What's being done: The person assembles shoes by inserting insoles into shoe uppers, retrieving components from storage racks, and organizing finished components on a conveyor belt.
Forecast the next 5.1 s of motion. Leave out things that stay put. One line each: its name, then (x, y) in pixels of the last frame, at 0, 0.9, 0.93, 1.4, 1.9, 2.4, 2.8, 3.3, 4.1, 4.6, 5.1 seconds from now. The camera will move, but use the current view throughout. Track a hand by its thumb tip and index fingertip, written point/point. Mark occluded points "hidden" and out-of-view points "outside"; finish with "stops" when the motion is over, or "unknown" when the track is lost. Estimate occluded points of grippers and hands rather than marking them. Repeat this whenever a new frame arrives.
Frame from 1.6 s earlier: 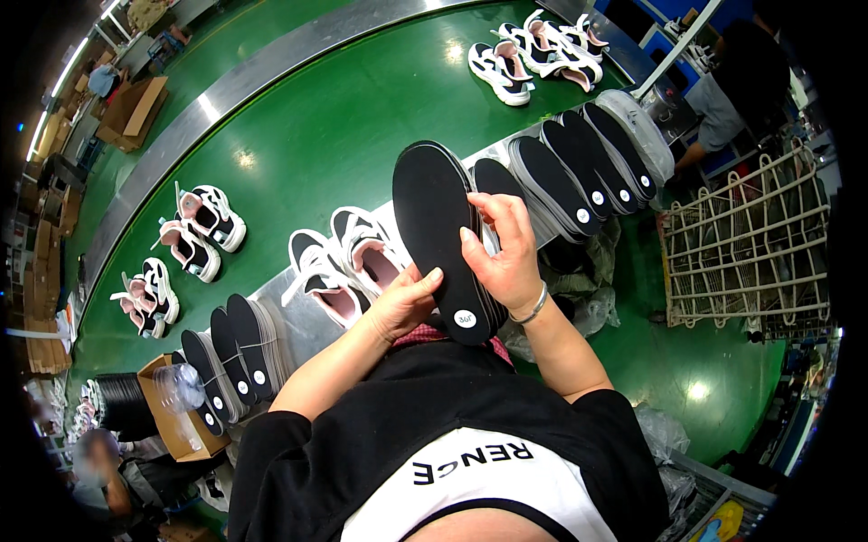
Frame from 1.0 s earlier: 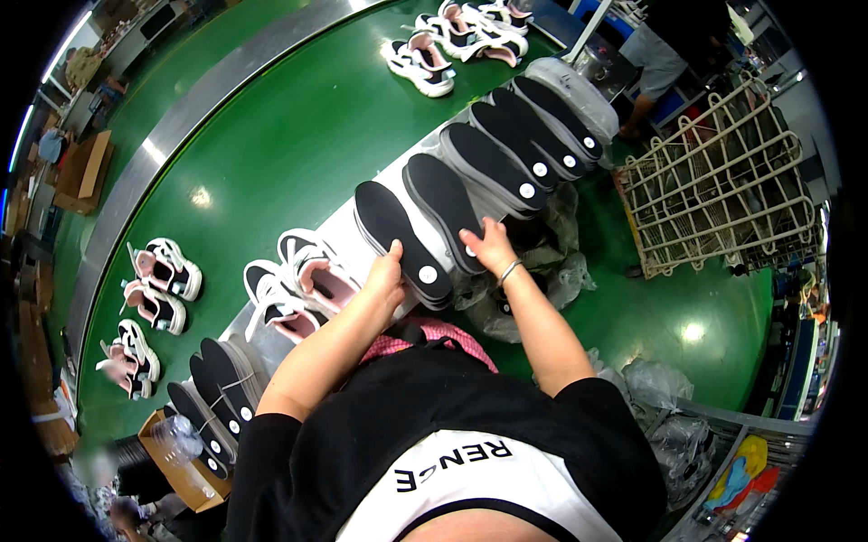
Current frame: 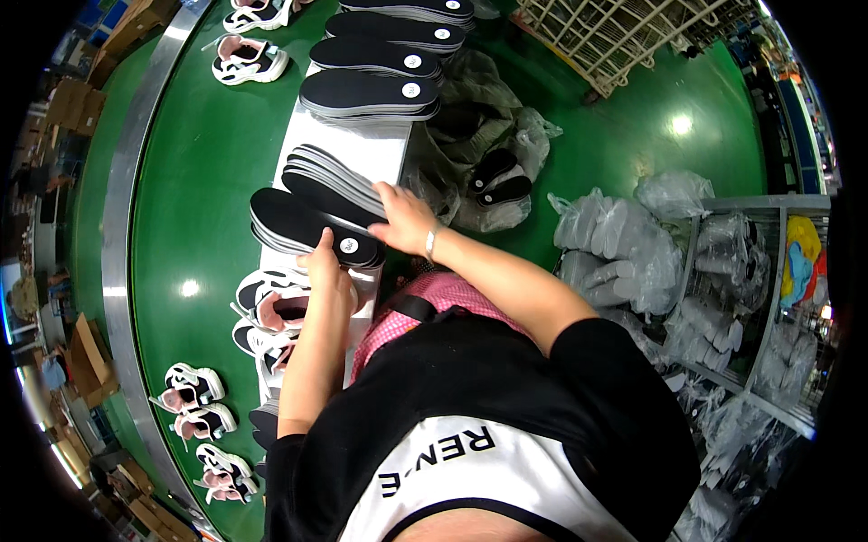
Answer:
stack of black insoles: (312, 228) (459, 226) (459, 226) (418, 201) (396, 185) (391, 184) (393, 193) stops
stack of black insoles: (335, 187) (534, 241) (533, 237) (459, 205) (425, 199) (414, 196) (422, 197) stops
left hand: (329, 227)/(312, 234) (460, 247)/(445, 242) (460, 245)/(447, 242) (419, 209)/(399, 217) (395, 194)/(385, 201) (390, 196)/(379, 202) (399, 222)/(386, 224) (473, 264)/(460, 263) (538, 227)/(538, 221) (718, 288)/(713, 280) (740, 229)/(733, 223)
right hand: (379, 228)/(382, 186) (544, 260)/(536, 257) (543, 257)/(535, 254) (470, 228)/(466, 222) (432, 211)/(438, 208) (420, 218)/(429, 211) (445, 229)/(450, 213) (548, 289)/(548, 287) (654, 311)/(642, 307) (712, 371)/(707, 361) (733, 307)/(726, 300)

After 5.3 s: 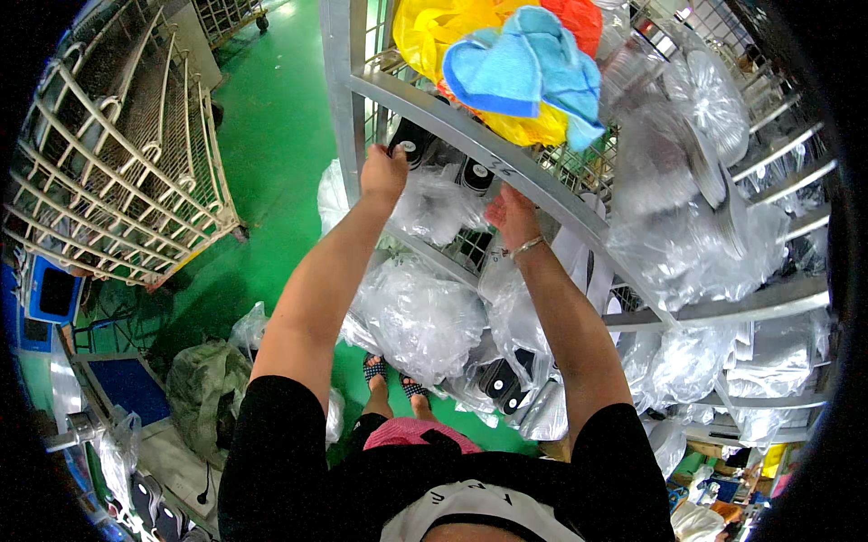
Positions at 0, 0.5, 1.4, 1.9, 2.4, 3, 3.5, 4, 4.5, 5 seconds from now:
thin stack of black insoles: (411, 141) (411, 138) outside outside stops
thin stack of black insoles: (477, 172) (484, 181) (282, 528) outside stops
clear plastic bag: (437, 206) (437, 206) hidden hidden hidden (412, 189) (424, 218) (419, 211) (437, 208) (430, 206)
left hand: (393, 148)/(380, 154) (409, 150)/(407, 159) outside outside outside (351, 296)/(342, 254) (401, 233)/(413, 208) (410, 188)/(402, 167) (409, 153)/(405, 155) (413, 157)/(410, 157)
right hand: (498, 182)/(493, 184) (497, 181)/(494, 185) (332, 506)/(307, 494) outside (306, 497)/(309, 489) (449, 206)/(452, 180) (452, 251)/(453, 243) (446, 247)/(452, 234) (484, 195)/(476, 203) (466, 178)/(460, 183)

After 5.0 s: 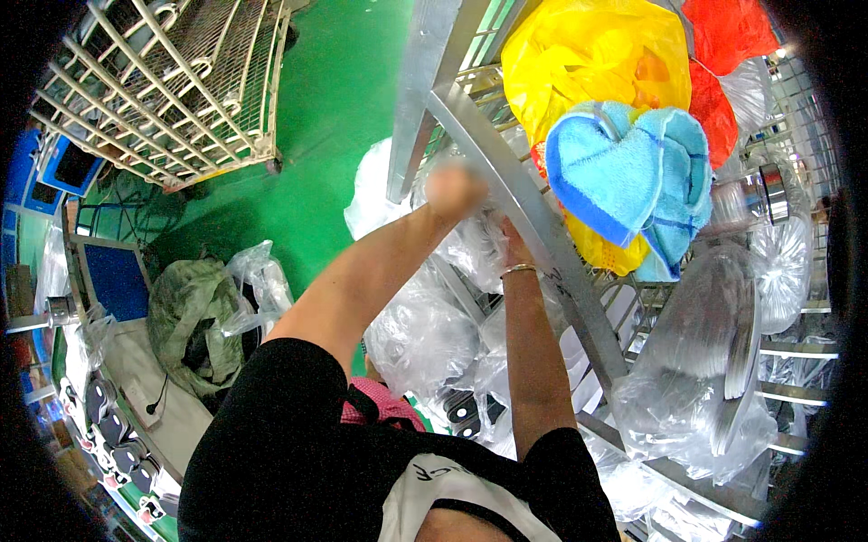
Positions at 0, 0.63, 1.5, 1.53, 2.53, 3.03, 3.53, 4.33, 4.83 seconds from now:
thick stack of black and grey insoles: hidden (450, 158) (171, 534) outside outside outside outside (205, 530) (204, 523)
thick stack of black and grey insoles: hidden (509, 216) (230, 462) (222, 475) outside outside (170, 518) (179, 510) (178, 511)
left hand: (471, 175)/(469, 175) (481, 158)/(483, 161) (213, 539)/(191, 528) outside/(195, 538) outside outside outside (193, 526)/(214, 526) (200, 518)/(216, 520)
right hand: (517, 214)/(509, 214) (559, 229)/(542, 219) (274, 476)/(256, 443) (260, 488)/(242, 456) outside outside (166, 517)/(166, 505) (175, 510)/(176, 495) (175, 512)/(177, 497)

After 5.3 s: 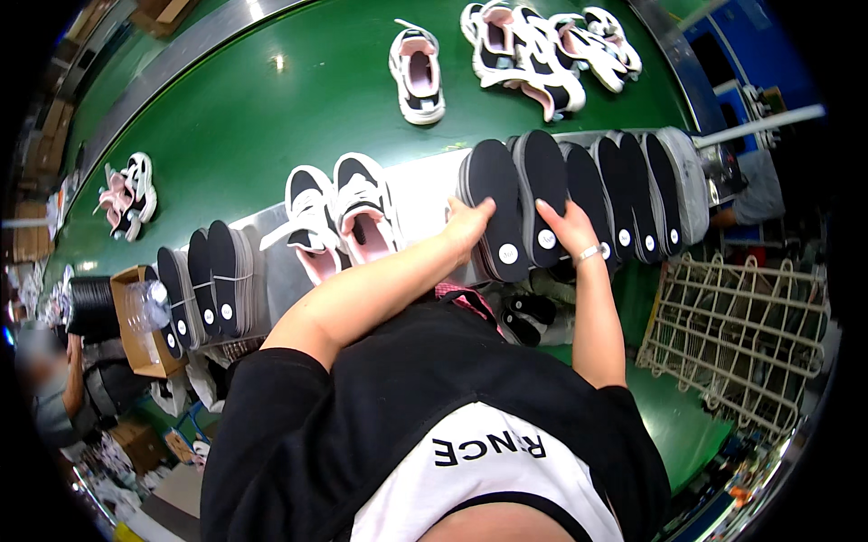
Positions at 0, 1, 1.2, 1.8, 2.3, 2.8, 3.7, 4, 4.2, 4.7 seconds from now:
thick stack of black and grey insoles: (494, 209) (523, 191) stops
thick stack of black and grey insoles: (542, 196) (572, 187) stops
black and white sneaker with pink lining: (315, 224) (339, 218) (346, 218) (354, 216) (359, 214) (360, 212) (332, 226) (319, 211) stops
black and white sneaker with pink lining: (366, 210) (366, 210) (366, 210) (366, 210) (366, 210) (366, 210) (366, 210) (366, 210) (422, 198) (405, 203)
single black insole: hidden (414, 218) (377, 242) (367, 228) (372, 217) (372, 215) (330, 240) (324, 235) stops
single black insole: hidden hidden hidden hidden hidden hidden hidden (583, 188) (582, 181) (441, 234)
left hand: (490, 201)/(447, 199) (358, 229)/(347, 217) (340, 189)/(334, 191) (349, 181)/(335, 183) (352, 183)/(340, 182) (359, 181)/(340, 180) (321, 199)/(311, 182) (380, 180)/(363, 143) (428, 189)/(416, 167) (409, 179)/(405, 174)
right hand: (540, 206)/(554, 207) (431, 252)/(439, 242) (397, 264)/(402, 260) (401, 263)/(407, 244) (378, 229)/(382, 228) (392, 224)/(394, 221) (390, 232)/(390, 214) (561, 206)/(590, 202) (564, 193)/(591, 196) (430, 235)/(442, 234)

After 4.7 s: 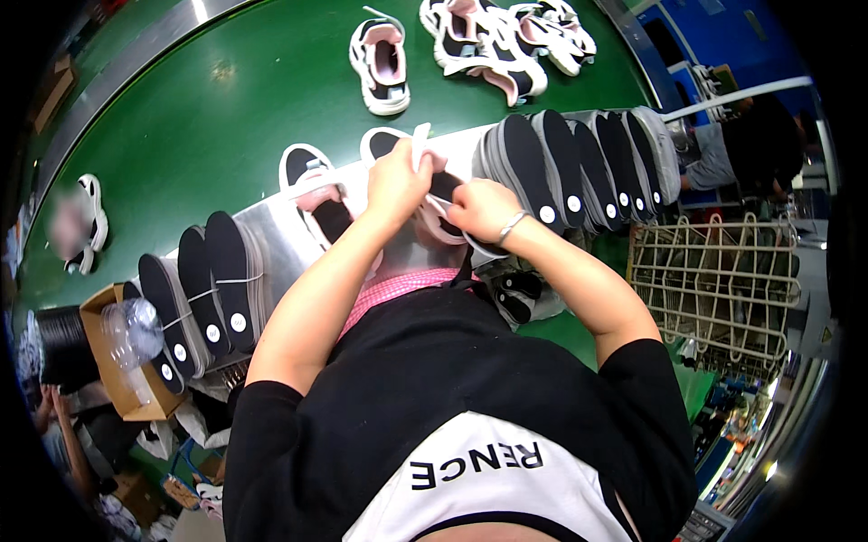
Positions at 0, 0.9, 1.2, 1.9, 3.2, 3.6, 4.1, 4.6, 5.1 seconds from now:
black and white sneaker with pink lining: (418, 183) (417, 184) (414, 184) (421, 184) (235, 105) stops
black and white sneaker with pink lining: (381, 65) (381, 65) (381, 65) (381, 65) (381, 65) (350, 60) (386, 167) (379, 174) (373, 182)
black and white sneaker with pink lining: (452, 30) (452, 30) (452, 30) (452, 30) (418, 22) (390, 49) (445, 155) stops
single black insole: (458, 210) (438, 187) (436, 189) (441, 195) (231, 101) stops
left hand: (428, 155)/(419, 152) (417, 157)/(407, 157) (418, 159)/(407, 160) (422, 158)/(409, 158) (368, 125)/(363, 91) (363, 111)/(363, 100) (389, 223)/(383, 212) (353, 149)/(356, 151) (357, 148)/(364, 155)
right hand: (451, 211)/(459, 211) (433, 206)/(430, 203) (434, 212)/(430, 202) (465, 238)/(460, 229) (425, 67)/(432, 47) (404, 101)/(410, 95) (445, 230)/(447, 215) (520, 183)/(540, 176) (539, 188)/(560, 176)

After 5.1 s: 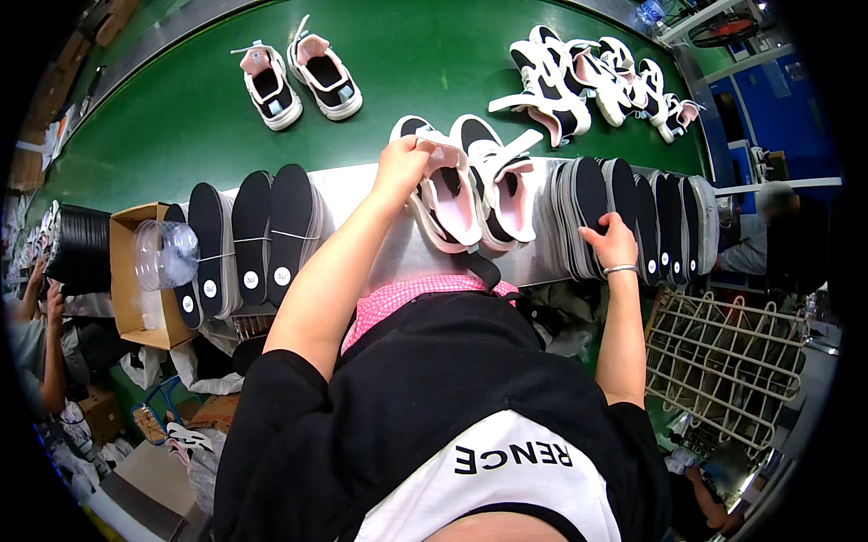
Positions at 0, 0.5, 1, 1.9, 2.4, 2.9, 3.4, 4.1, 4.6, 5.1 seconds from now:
black and white sneaker with pink lining: (437, 184) (444, 191) (441, 186) (456, 202) (458, 204) (462, 201) (442, 180) stops
black and white sneaker with pink lining: (495, 182) (495, 182) (495, 182) (495, 182) (495, 182) (495, 182) (495, 182) (509, 194) stops
single black insole: (591, 206) (596, 195) (464, 196) (472, 199) (475, 208) (481, 213) (464, 196) stops
single black insole: hidden hidden hidden hidden hidden (636, 217) (633, 210) (537, 201) stops
left hand: (428, 148)/(432, 157) (436, 153)/(434, 157) (433, 157)/(428, 158) (450, 198)/(443, 168) (450, 198)/(448, 174) (446, 202)/(464, 180) (535, 189)/(522, 137) (528, 175)/(511, 165) stops
right hand: (583, 231)/(604, 225) (595, 212)/(606, 206) (460, 223)/(461, 213) (474, 243)/(466, 236) (481, 247)/(480, 240) (465, 267)/(471, 255) (619, 220)/(638, 219) (528, 227)/(536, 221) (530, 225)/(535, 226) (535, 234)/(530, 227)

